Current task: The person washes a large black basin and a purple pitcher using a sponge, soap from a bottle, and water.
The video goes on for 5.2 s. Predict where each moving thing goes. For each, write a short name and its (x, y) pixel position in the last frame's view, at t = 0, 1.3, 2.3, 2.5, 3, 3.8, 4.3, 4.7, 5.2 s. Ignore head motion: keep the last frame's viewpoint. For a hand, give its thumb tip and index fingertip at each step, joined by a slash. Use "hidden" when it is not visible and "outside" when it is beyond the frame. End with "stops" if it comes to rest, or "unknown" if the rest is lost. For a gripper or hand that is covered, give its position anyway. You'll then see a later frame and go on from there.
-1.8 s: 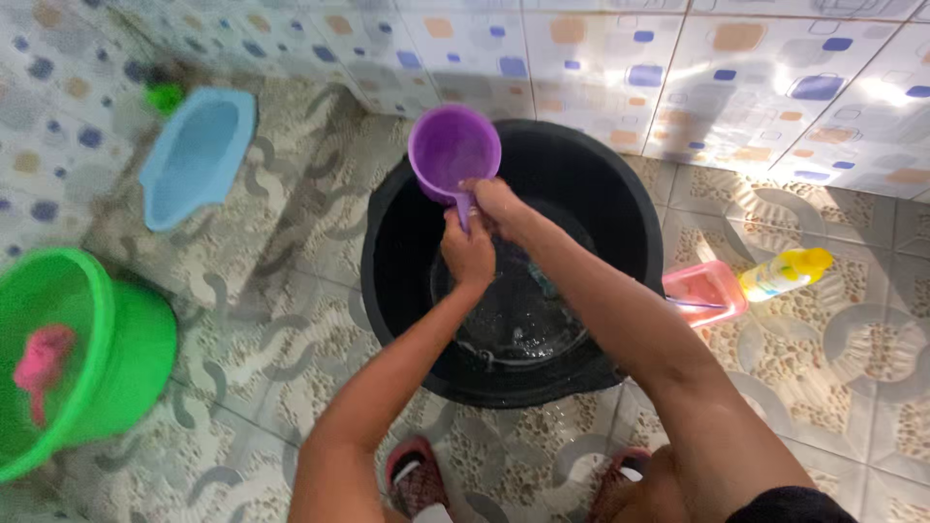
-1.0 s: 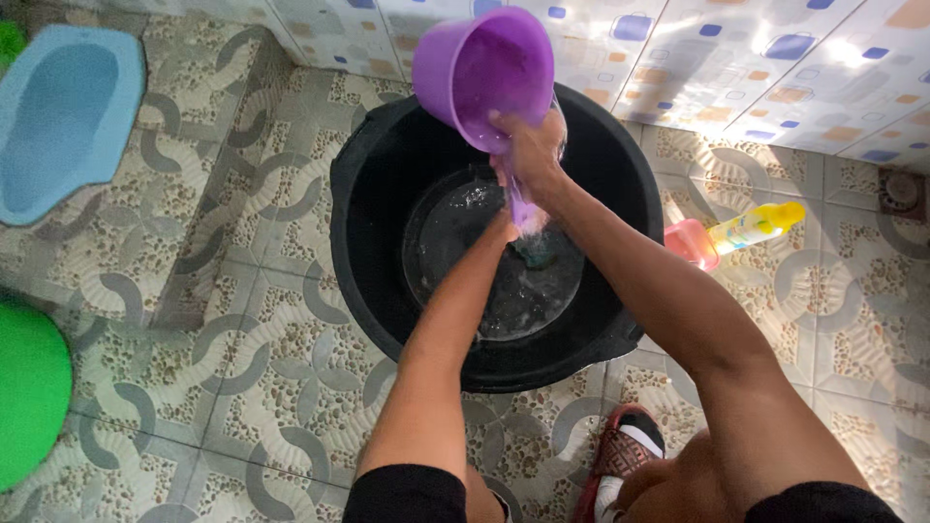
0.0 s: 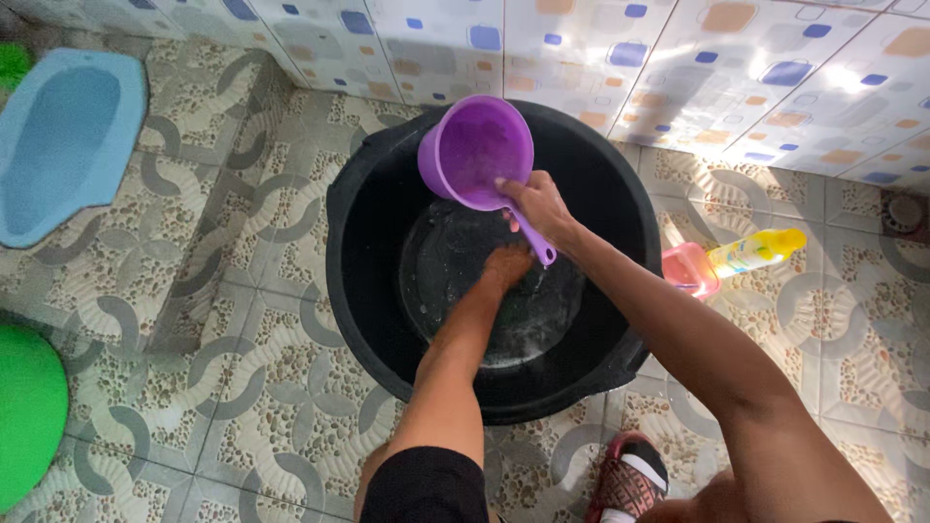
purple plastic pitcher: (478, 153) (450, 108) (440, 120) (435, 143) (467, 147) (223, 288) (257, 307) (237, 330) (237, 330)
yellow-green sponge: hidden hidden hidden hidden hidden (331, 235) (327, 233) (290, 223) (439, 241)
left hand: (520, 269)/(524, 244) (544, 201)/(545, 196) (558, 220)/(564, 209) (546, 225)/(560, 216) (475, 232)/(470, 215) (404, 238)/(397, 221) (410, 241)/(400, 223) (388, 192)/(391, 192) (355, 215)/(294, 188)
right hand: (499, 180)/(495, 201) (490, 128)/(484, 139) (501, 130)/(501, 153) (503, 149)/(515, 161) (525, 173)/(539, 166) (266, 276)/(292, 276) (286, 289)/(310, 283) (356, 185)/(365, 167) (464, 227)/(462, 224)

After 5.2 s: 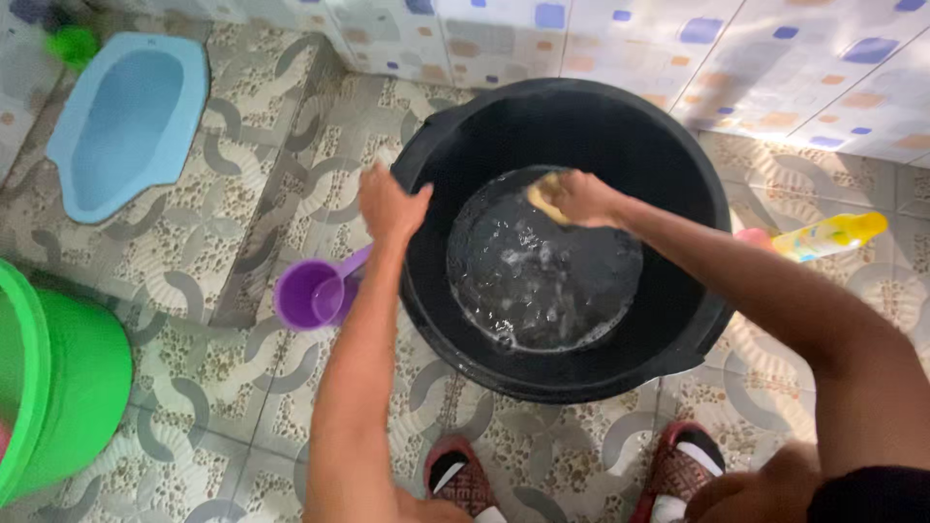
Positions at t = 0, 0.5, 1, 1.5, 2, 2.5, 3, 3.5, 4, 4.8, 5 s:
large black basin: (561, 243) (545, 216) (518, 184) (516, 141) (535, 137) (575, 115) (600, 101) (611, 98) (612, 134) (562, 202) (575, 223)
yellow-green sponge: (549, 199) (604, 195) (591, 199) (606, 217) (566, 264) (563, 263) (546, 260) (549, 263) (563, 258) (589, 226) (581, 216)
left hand: (431, 185)/(374, 158) (397, 178)/(383, 175) (364, 142)/(356, 136) (404, 74)/(388, 73) (443, 72)/(429, 63) (581, 64)/(568, 36) (664, 97)/(647, 58) (687, 127)/(674, 80) (546, 130)/(508, 109) (403, 179)/(380, 176) (417, 203)/(385, 188)
right hand: (544, 196)/(539, 194) (607, 197)/(595, 189) (602, 203)/(598, 194) (609, 223)/(591, 215) (571, 257)/(561, 255) (563, 255)/(553, 255) (547, 253)/(539, 254) (536, 251)/(528, 256) (565, 258)/(564, 255) (581, 224)/(598, 227) (586, 231)/(590, 208)

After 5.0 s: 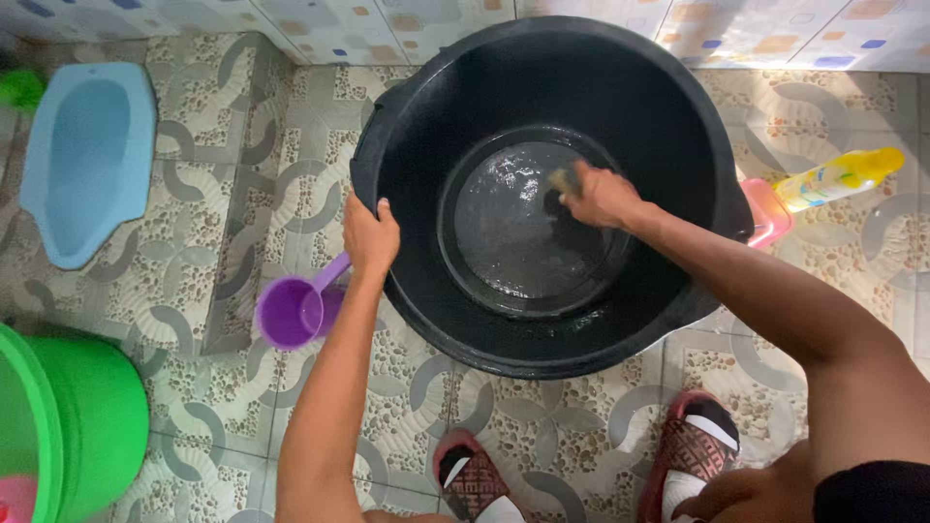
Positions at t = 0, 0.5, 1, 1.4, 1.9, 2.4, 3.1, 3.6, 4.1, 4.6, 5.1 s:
yellow-green sponge: (564, 183) (566, 177) (451, 229) (589, 188) (494, 282) (561, 307) (511, 293) (481, 246) (482, 229) (565, 166) (379, 117)
left hand: (384, 197)/(348, 186) (505, 280)/(483, 239) (503, 276)/(493, 247) (515, 308)/(491, 242) (464, 262)/(458, 255) (467, 248)/(460, 242) (431, 222)/(429, 200) (434, 215)/(436, 202) (439, 208)/(442, 198) (407, 196)/(404, 152) (401, 193)/(375, 141)
right hand: (569, 200)/(573, 171) (576, 192)/(565, 167) (458, 229)/(458, 228) (599, 205)/(595, 195) (505, 293)/(505, 290) (556, 319)/(563, 307) (523, 300)/(495, 302) (491, 260)/(490, 257) (490, 242)/(486, 232) (569, 181)/(564, 156) (391, 138)/(380, 129)

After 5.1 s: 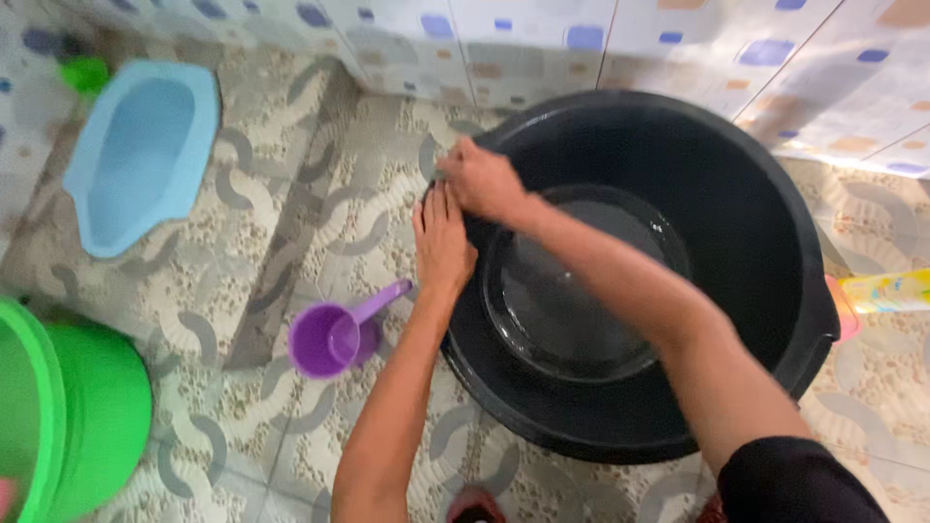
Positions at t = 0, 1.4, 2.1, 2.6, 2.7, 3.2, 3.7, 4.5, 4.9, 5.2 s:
large black basin: (625, 276) (599, 257) (617, 242) (604, 222) (591, 237) (586, 219) (591, 220) (599, 223) stops
yellow-green sponge: (449, 167) (775, 195) (841, 219) (815, 190) (790, 181) (790, 152) (813, 176) (804, 183) (806, 198) (786, 207)
left hand: (460, 248)/(444, 193) (644, 466)/(652, 381) (695, 427)/(688, 368) (694, 398)/(690, 347) (697, 394)/(694, 342) (698, 380)/(692, 326) (700, 381)/(695, 327) (711, 384)/(703, 330) (713, 390)/(696, 335) (728, 392)/(696, 335)
right hand: (457, 190)/(447, 178) (773, 181)/(776, 180) (835, 232)/(850, 211) (816, 207)/(820, 187) (812, 185)/(810, 171) (791, 166)/(809, 148) (818, 193)/(821, 182) (818, 207)/(813, 188) (818, 207)/(807, 194) (813, 213)/(803, 208)

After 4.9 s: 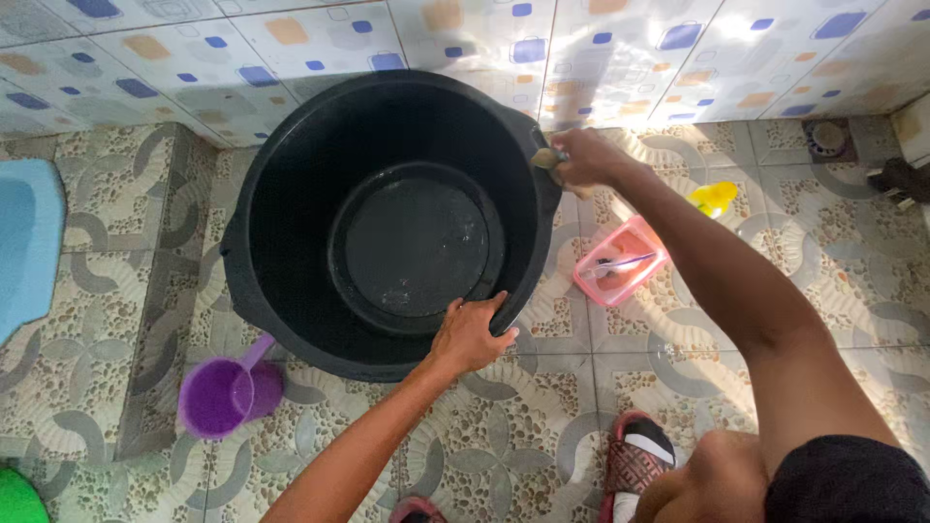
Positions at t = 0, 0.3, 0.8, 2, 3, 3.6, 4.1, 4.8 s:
yellow-green sponge: (549, 158) (525, 169) (535, 216) (604, 265) (617, 210) (516, 143) (515, 264) (529, 214)
left hand: (517, 330)/(502, 291) (524, 328)/(502, 291) (522, 325)/(498, 289) (598, 305)/(598, 268) (607, 287)/(598, 233) (542, 285)/(522, 247) (550, 298)/(523, 286) (544, 336)/(513, 316)
right hand: (558, 163)/(551, 156) (543, 168)/(537, 166) (552, 214)/(534, 207) (614, 273)/(600, 265) (630, 200)/(628, 198) (531, 142)/(521, 140) (527, 269)/(522, 263) (536, 223)/(538, 220)

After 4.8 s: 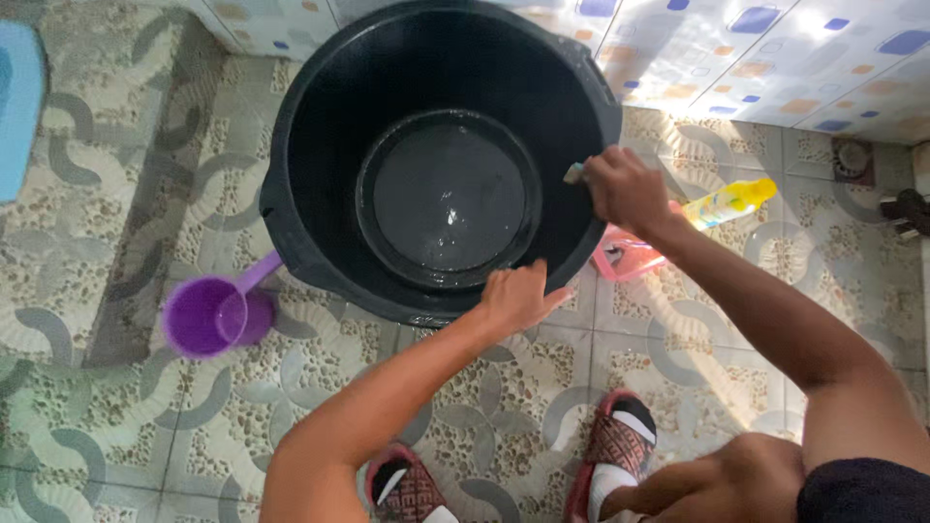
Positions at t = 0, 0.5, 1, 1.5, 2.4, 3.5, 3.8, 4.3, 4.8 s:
large black basin: (442, 167) (445, 166) (453, 169) (436, 178) (433, 177) (425, 155) (437, 160) (436, 163) (445, 163)
yellow-green sponge: (578, 173) (562, 232) (567, 243) (508, 301) (554, 238) (445, 313) (317, 291) (309, 296) (267, 276)
left hand: (569, 301)/(536, 277) (525, 324)/(486, 313) (511, 335)/(477, 310) (479, 344)/(434, 333) (509, 332)/(470, 309) (314, 289)/(259, 265) (314, 296)/(299, 270) (314, 299)/(313, 270) (304, 282)/(319, 261)
right hand: (584, 183)/(586, 181) (578, 231)/(563, 226) (586, 259)/(570, 245) (528, 315)/(516, 304) (569, 257)/(554, 243) (473, 332)/(457, 326) (342, 293)/(335, 293) (339, 298)/(325, 295) (291, 286)/(276, 278)

